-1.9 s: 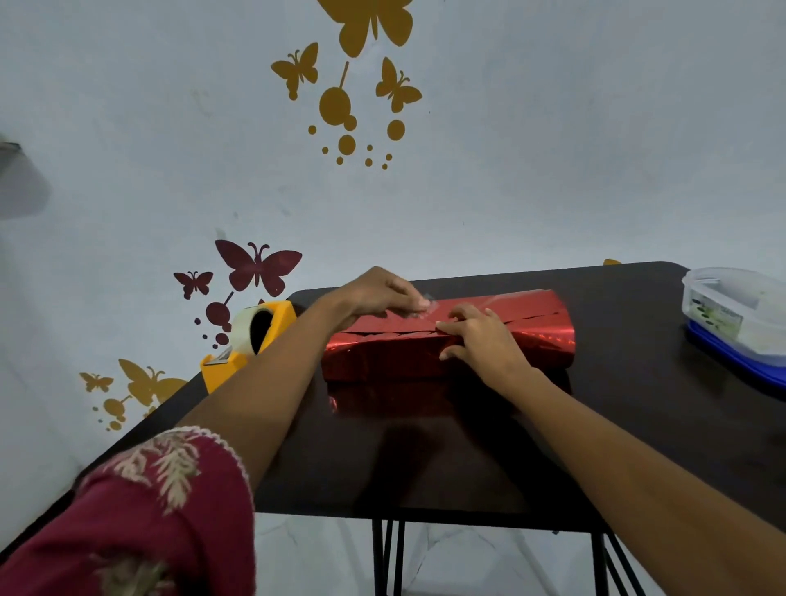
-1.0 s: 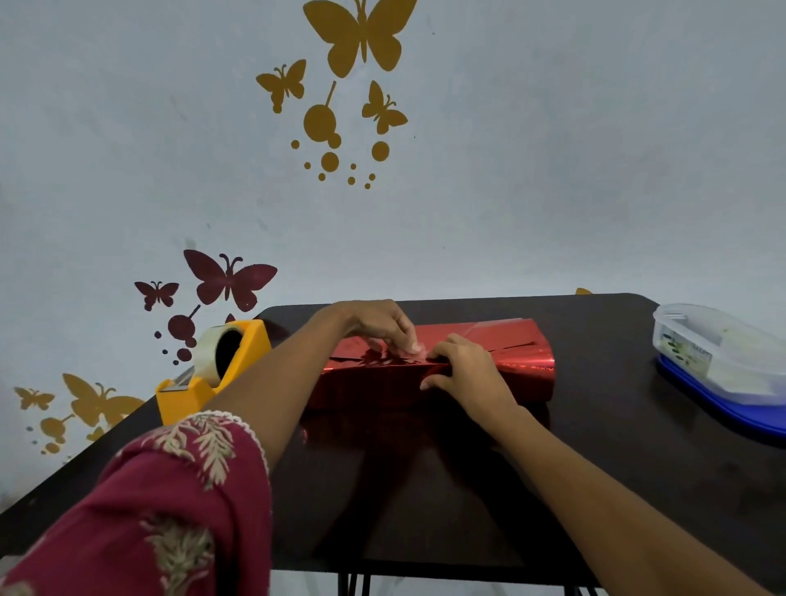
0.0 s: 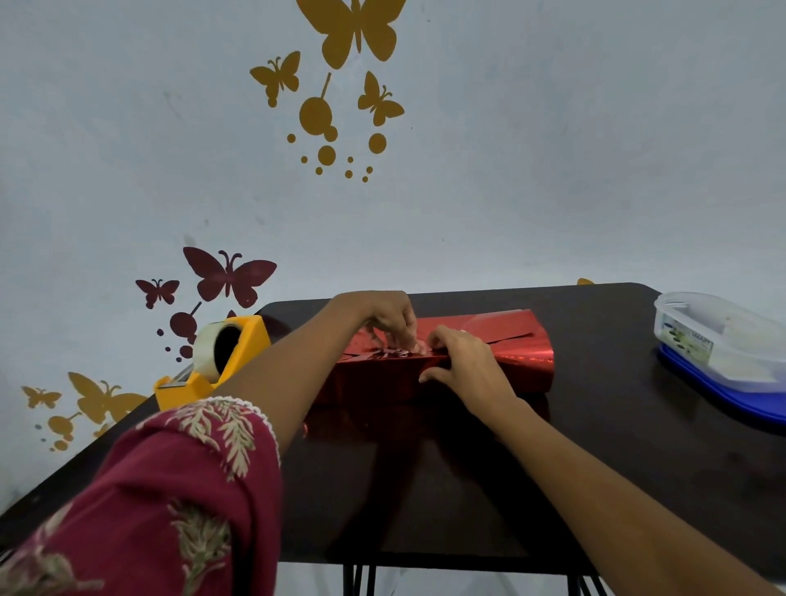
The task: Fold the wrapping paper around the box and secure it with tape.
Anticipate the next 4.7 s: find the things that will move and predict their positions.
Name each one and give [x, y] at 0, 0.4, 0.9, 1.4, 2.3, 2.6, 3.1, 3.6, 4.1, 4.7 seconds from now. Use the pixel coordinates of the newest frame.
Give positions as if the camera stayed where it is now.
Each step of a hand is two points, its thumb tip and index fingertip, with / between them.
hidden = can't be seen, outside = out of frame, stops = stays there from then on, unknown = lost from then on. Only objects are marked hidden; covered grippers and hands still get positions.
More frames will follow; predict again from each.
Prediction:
piece of clear tape: [419, 348] [418, 350] [406, 348] [402, 349] [402, 349] [402, 349] [402, 349] [402, 349] hidden hidden
piece of clear tape: hidden hidden hidden hidden hidden hidden [177, 385] [167, 419] [356, 350] [367, 312]
left hand: [411, 348]/[410, 346] [416, 347]/[402, 330] [409, 344]/[388, 342] [379, 326]/[375, 312] [192, 378]/[181, 384] [183, 349]/[180, 359] [169, 390]/[170, 391] [174, 420]/[173, 415] [364, 361]/[366, 347] [372, 324]/[367, 314]
right hand: [414, 374]/[430, 344] [413, 375]/[420, 339] [413, 370]/[411, 332] [417, 373]/[417, 338] [179, 400]/[205, 371] [181, 398]/[211, 369] [178, 399]/[210, 370] [233, 371]/[231, 366] [350, 338]/[351, 343] [369, 309]/[370, 313]

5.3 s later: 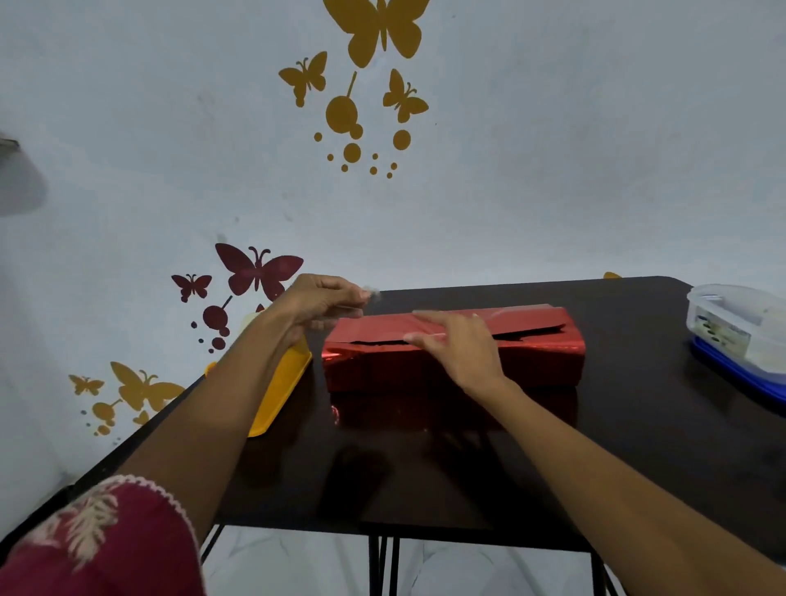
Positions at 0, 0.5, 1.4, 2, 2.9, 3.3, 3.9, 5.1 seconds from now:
piece of clear tape: [371, 295] [384, 336] [391, 343] [391, 343] [378, 344] [378, 344] [378, 344] hidden
left hand: [370, 298]/[365, 298] [385, 333]/[375, 336] [391, 339]/[378, 341] [389, 344]/[377, 342] [371, 337]/[355, 342] [272, 312]/[251, 327] [240, 360]/[230, 367] [213, 392]/[215, 393]
right hand: [403, 331]/[415, 308] [396, 353]/[397, 333] [398, 357]/[402, 338] [396, 355]/[402, 338] [391, 359]/[397, 341] [390, 365]/[397, 338] [227, 378]/[245, 359] [250, 360]/[256, 362]

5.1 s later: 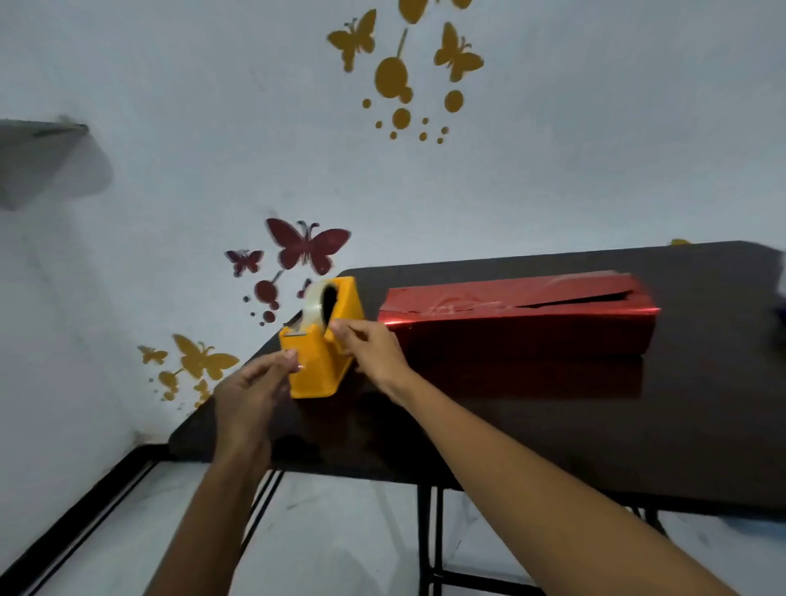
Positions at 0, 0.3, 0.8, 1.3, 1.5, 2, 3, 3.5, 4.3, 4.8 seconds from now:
piece of clear tape: [298, 362] [468, 303] [591, 262] [602, 251] [557, 253] [534, 272] [578, 293] [575, 300] [571, 299] [562, 289]
left hand: [291, 351]/[294, 352] [457, 314]/[454, 305] [578, 273]/[538, 223] [567, 263]/[568, 265] [533, 259]/[527, 262] [514, 282]/[508, 283] [560, 293]/[552, 294] [558, 299]/[552, 297] [550, 294]/[523, 290] [501, 300]/[482, 290]
right hand: [323, 322]/[324, 326] [443, 283]/[442, 304] [571, 263]/[572, 269] [585, 250]/[586, 251] [579, 272]/[591, 238] [578, 316]/[587, 276] [578, 322]/[590, 284] [583, 321]/[593, 284] [584, 319]/[594, 283] [575, 318]/[580, 282]

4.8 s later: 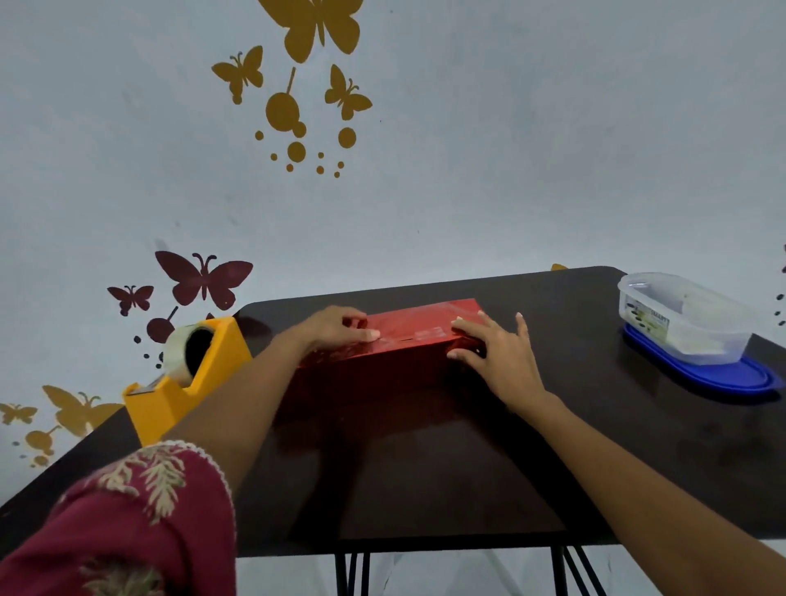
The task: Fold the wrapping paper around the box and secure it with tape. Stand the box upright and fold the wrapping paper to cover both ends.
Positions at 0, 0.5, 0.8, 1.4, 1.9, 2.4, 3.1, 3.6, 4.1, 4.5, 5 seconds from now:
box wrapped in red foil paper: [383, 351] [375, 373] [383, 314] [363, 294] [372, 304] [372, 310] [371, 314] [371, 316] [373, 318] stops
left hand: [381, 335]/[369, 324] [370, 300]/[363, 332] [372, 290]/[351, 269] [351, 231]/[339, 205] [380, 278]/[385, 236] [370, 298]/[372, 220] [359, 238]/[370, 194] [359, 240]/[350, 169] [361, 240]/[354, 180] [352, 234]/[350, 200] [361, 274]/[376, 242]
right hand: [447, 350]/[453, 314] [433, 307]/[427, 331] [398, 278]/[419, 249] [382, 284]/[419, 228] [384, 289]/[422, 242] [345, 208]/[342, 188] [360, 222]/[358, 170] [346, 231]/[348, 216] [352, 258]/[339, 212] [362, 250]/[349, 215] [349, 241]/[349, 212]

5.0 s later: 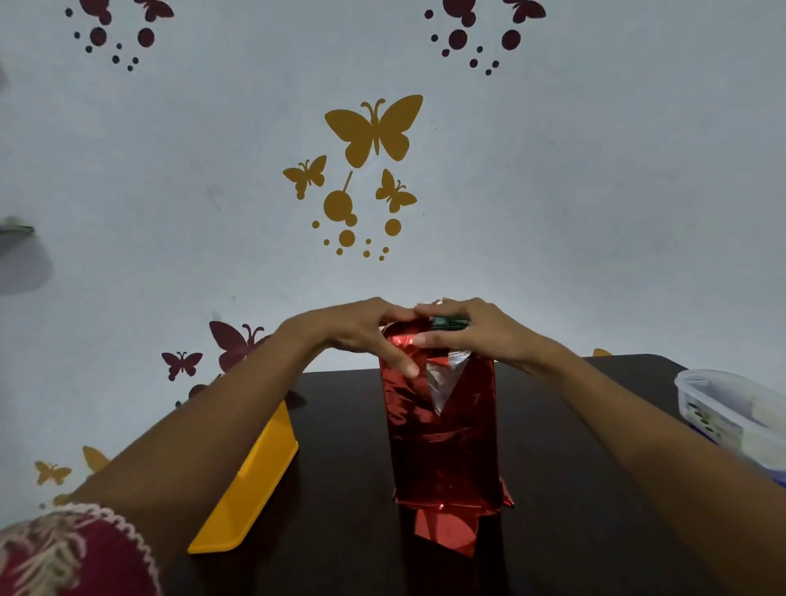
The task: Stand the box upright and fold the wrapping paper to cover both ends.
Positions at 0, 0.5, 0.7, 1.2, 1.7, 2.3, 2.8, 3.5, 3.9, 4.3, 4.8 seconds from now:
left hand: [419, 367]/[430, 335] [411, 299]/[414, 289] [410, 324]/[419, 314] [412, 324]/[422, 311] [407, 321]/[417, 312] [408, 330]/[425, 319] [405, 323]/[418, 320] [231, 410]/[219, 399] [207, 457]/[190, 480] [225, 457]/[205, 460] [200, 454]/[202, 455]
right hand: [410, 337]/[407, 307] [420, 341]/[413, 312] [414, 339]/[413, 298] [416, 345]/[409, 316] [414, 344]/[408, 314] [409, 315]/[400, 314] [416, 331]/[403, 317] [417, 337]/[419, 328] [416, 337]/[409, 315] [415, 338]/[407, 316] [417, 342]/[407, 320]

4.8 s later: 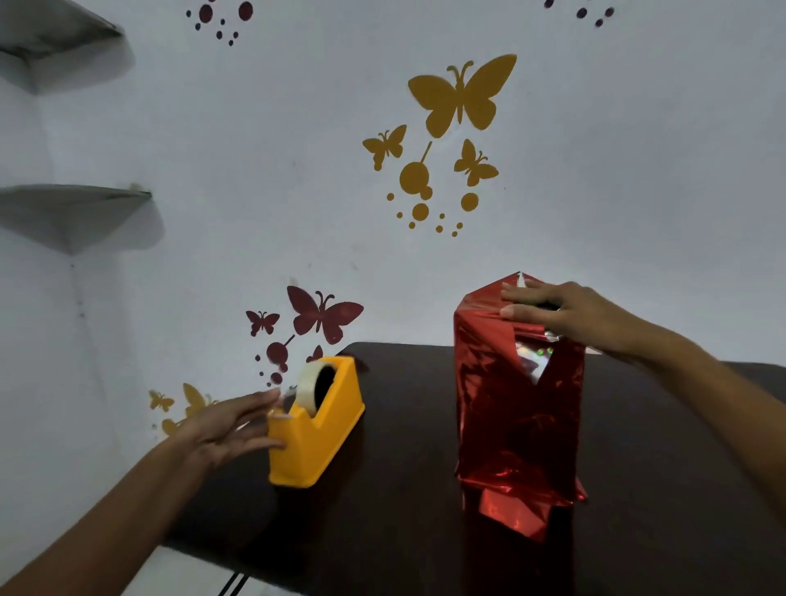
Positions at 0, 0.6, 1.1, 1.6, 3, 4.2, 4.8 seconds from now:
piece of clear tape: hidden [280, 424] [277, 450] [481, 284] [515, 303] hidden hidden
left hand: [283, 400]/[284, 402] [282, 426]/[270, 420] [278, 445]/[271, 443] [478, 280]/[490, 284] [518, 307]/[527, 294] [465, 290]/[474, 282] [507, 385]/[485, 305]
right hand: [499, 318]/[487, 295] [504, 328]/[484, 300] [508, 320]/[484, 295] [496, 319]/[489, 287] [496, 316]/[493, 309] [506, 288]/[507, 255] [611, 189]/[622, 195]

